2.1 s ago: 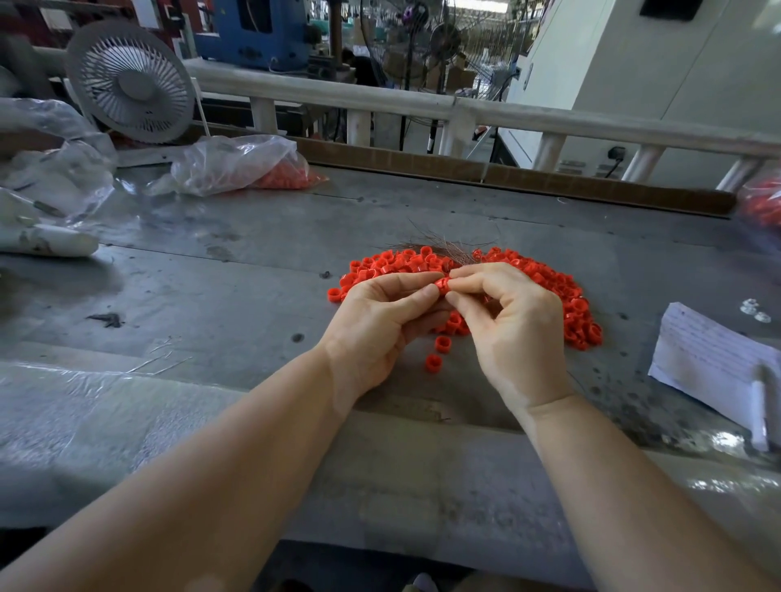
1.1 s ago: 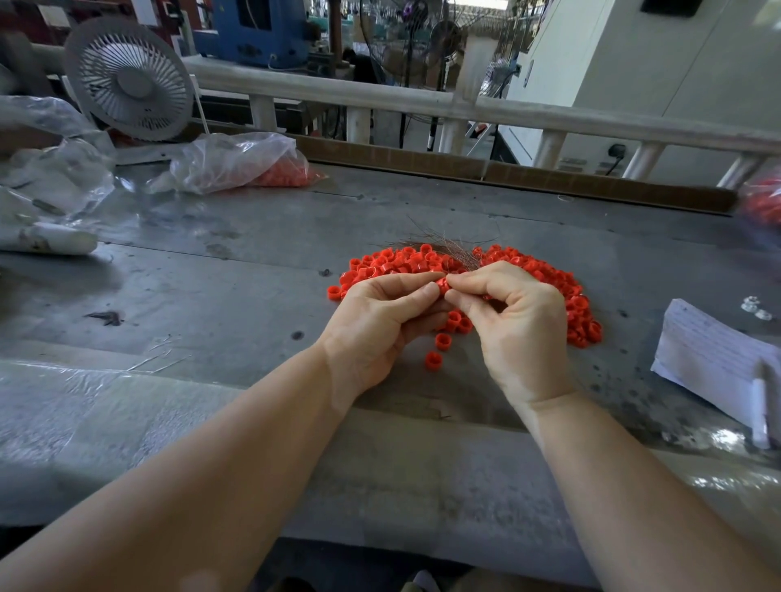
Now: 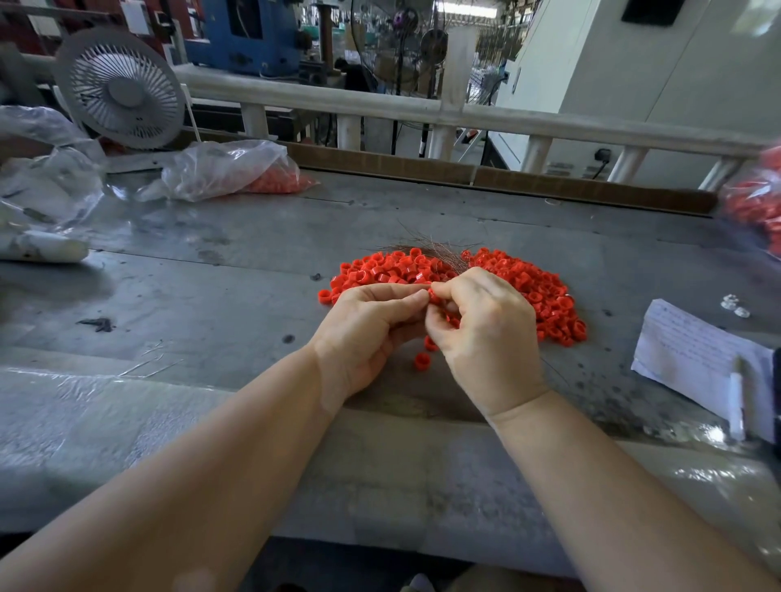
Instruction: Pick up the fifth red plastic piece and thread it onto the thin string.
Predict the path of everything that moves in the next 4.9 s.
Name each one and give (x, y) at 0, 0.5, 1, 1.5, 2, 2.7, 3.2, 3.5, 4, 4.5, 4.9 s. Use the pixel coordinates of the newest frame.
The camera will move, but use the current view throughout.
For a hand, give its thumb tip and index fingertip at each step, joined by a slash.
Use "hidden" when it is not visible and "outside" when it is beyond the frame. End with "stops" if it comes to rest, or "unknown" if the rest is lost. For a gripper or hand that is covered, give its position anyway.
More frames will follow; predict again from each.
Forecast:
red plastic ring cap: (431, 294) (431, 296) (428, 285) (432, 288) (433, 286) (437, 292) (436, 290) (432, 287) (419, 281) (416, 285) (414, 286)
left hand: (427, 297)/(442, 293) (425, 300)/(439, 298) (425, 293)/(439, 285) (426, 295)/(439, 277) (427, 295)/(441, 277) (429, 298)/(442, 281) (432, 296)/(442, 279) (435, 297)/(436, 280) (415, 283)/(433, 272) (411, 284)/(430, 276) (409, 285)/(428, 277)
right hand: (438, 300)/(439, 295) (439, 303)/(446, 305) (434, 283)/(428, 279) (428, 293)/(438, 278) (432, 283)/(443, 281) (435, 286)/(444, 289) (434, 288)/(444, 289) (434, 284)/(437, 285) (438, 282)/(436, 283) (432, 287)/(430, 288) (428, 289)/(428, 289)

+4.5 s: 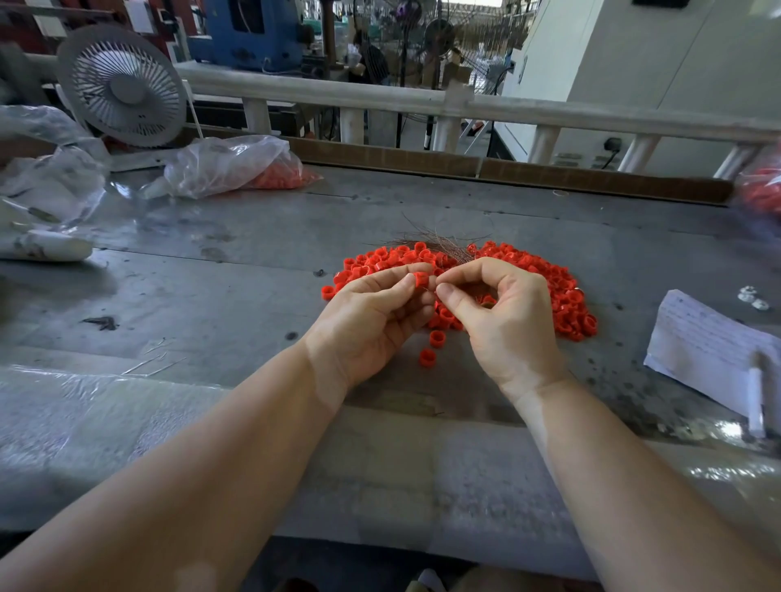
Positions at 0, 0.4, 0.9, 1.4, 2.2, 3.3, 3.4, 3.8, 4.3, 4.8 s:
red plastic insert piece: hidden hidden hidden hidden hidden (438, 280) (441, 278) (463, 261) (463, 262) (463, 269)
right hand: (437, 283)/(434, 284) (433, 284)/(433, 284) (436, 288)/(427, 270) (441, 283)/(432, 270) (446, 277)/(437, 265) (442, 278)/(432, 273) (446, 274)/(434, 273) (468, 260)/(459, 263) (471, 261)/(459, 266) (472, 264)/(460, 269)

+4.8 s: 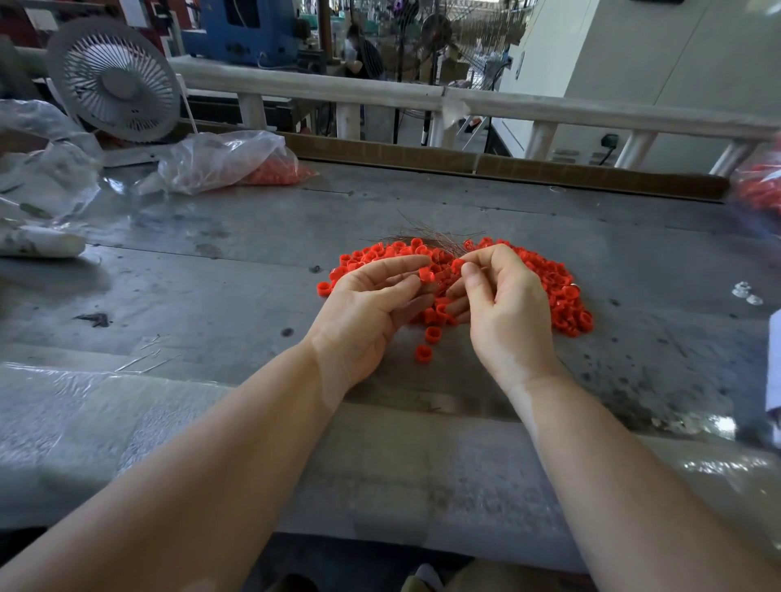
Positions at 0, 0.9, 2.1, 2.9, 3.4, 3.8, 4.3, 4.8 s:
red plastic insert piece: (459, 265) (468, 279) (470, 258) (462, 266) (469, 257) (470, 258) (465, 262) (464, 262)
right hand: (468, 260)/(456, 264) (476, 273)/(465, 281) (482, 253)/(470, 256) stops

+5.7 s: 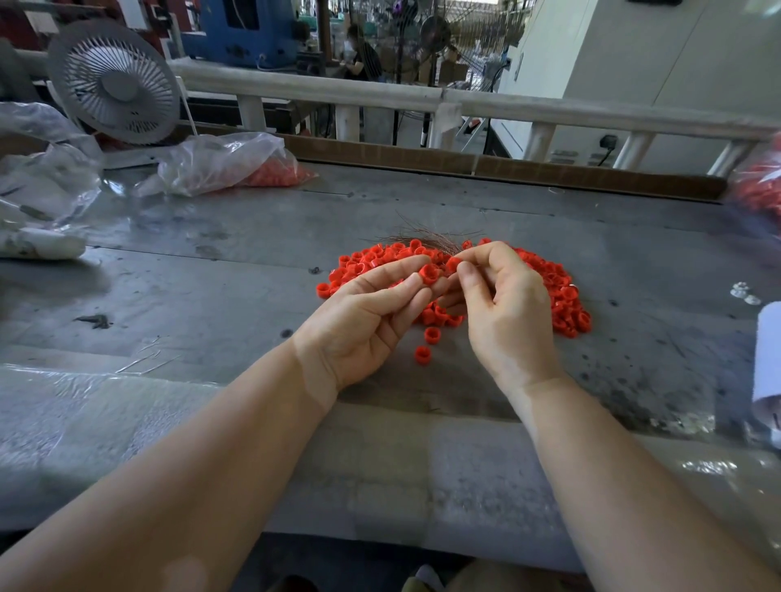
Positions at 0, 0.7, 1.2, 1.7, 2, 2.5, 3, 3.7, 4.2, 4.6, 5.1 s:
red plastic insert piece: (454, 265) (446, 265) (440, 264) (434, 268) (431, 272) (431, 272) (438, 265) (446, 260) stops
right hand: (461, 260)/(451, 263) (441, 277)/(431, 284) (441, 269)/(445, 265) (434, 274)/(432, 270) (434, 274)/(432, 272) (433, 274)/(431, 273) (438, 266)/(439, 265) (448, 265)/(447, 259) stops

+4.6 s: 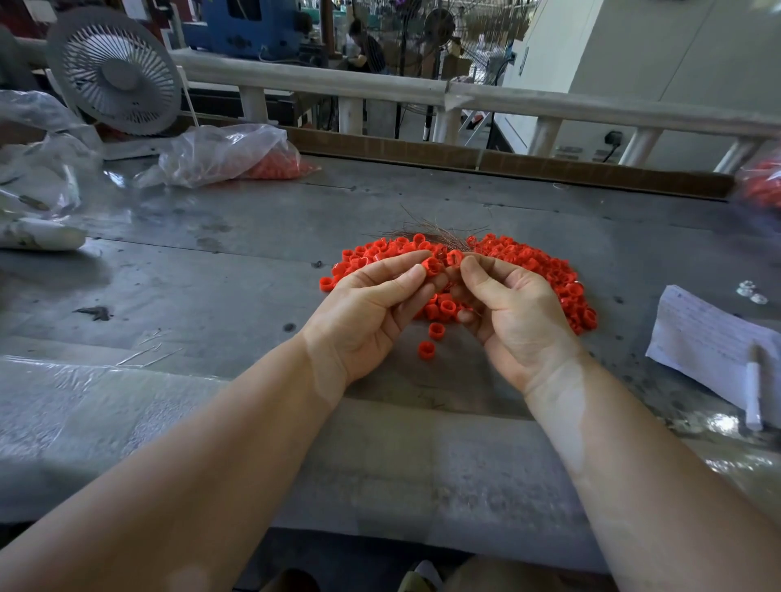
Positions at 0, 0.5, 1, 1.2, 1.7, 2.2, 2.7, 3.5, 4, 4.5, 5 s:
red plastic insert piece: (454, 258) (456, 258) (462, 254) (471, 258) (471, 257) (464, 252) stops
right hand: (457, 259)/(455, 260) (458, 259)/(457, 259) (465, 254)/(462, 253) (473, 253)/(473, 253) (479, 245)/(468, 255) (465, 261)/(462, 254) (467, 257)/(461, 253) (466, 257)/(457, 251) (470, 251)/(464, 253) (475, 249)/(465, 253) (476, 245)/(462, 253)

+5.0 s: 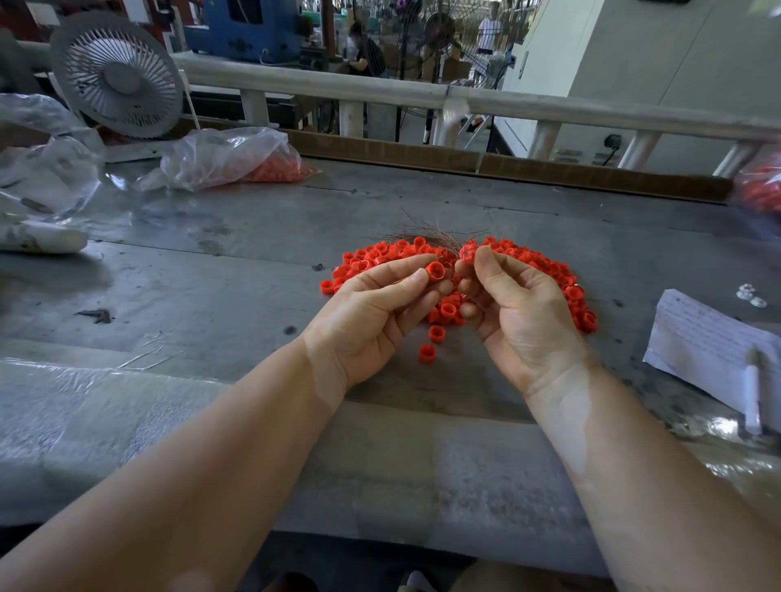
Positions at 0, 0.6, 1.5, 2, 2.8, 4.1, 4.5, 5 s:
red plastic ring cap: (436, 270) (432, 269) (433, 274) (432, 278) (432, 275) (441, 285) (438, 279) (436, 279)
red plastic insert piece: (469, 253) (449, 262) (440, 271) (437, 276) (436, 275) (443, 286) (441, 281) (440, 280)
left hand: (427, 280)/(442, 262) (424, 277)/(438, 261) (428, 278)/(441, 266) (428, 282)/(438, 271) (424, 273)/(435, 269) (435, 286)/(443, 282) (434, 281)/(444, 276) (431, 281)/(442, 275)
right hand: (477, 249)/(463, 258) (452, 262)/(455, 264) (452, 265)/(450, 276) (446, 273)/(447, 283) (432, 281)/(438, 280) (444, 289)/(455, 297) (445, 281)/(448, 289) (441, 283)/(441, 283)

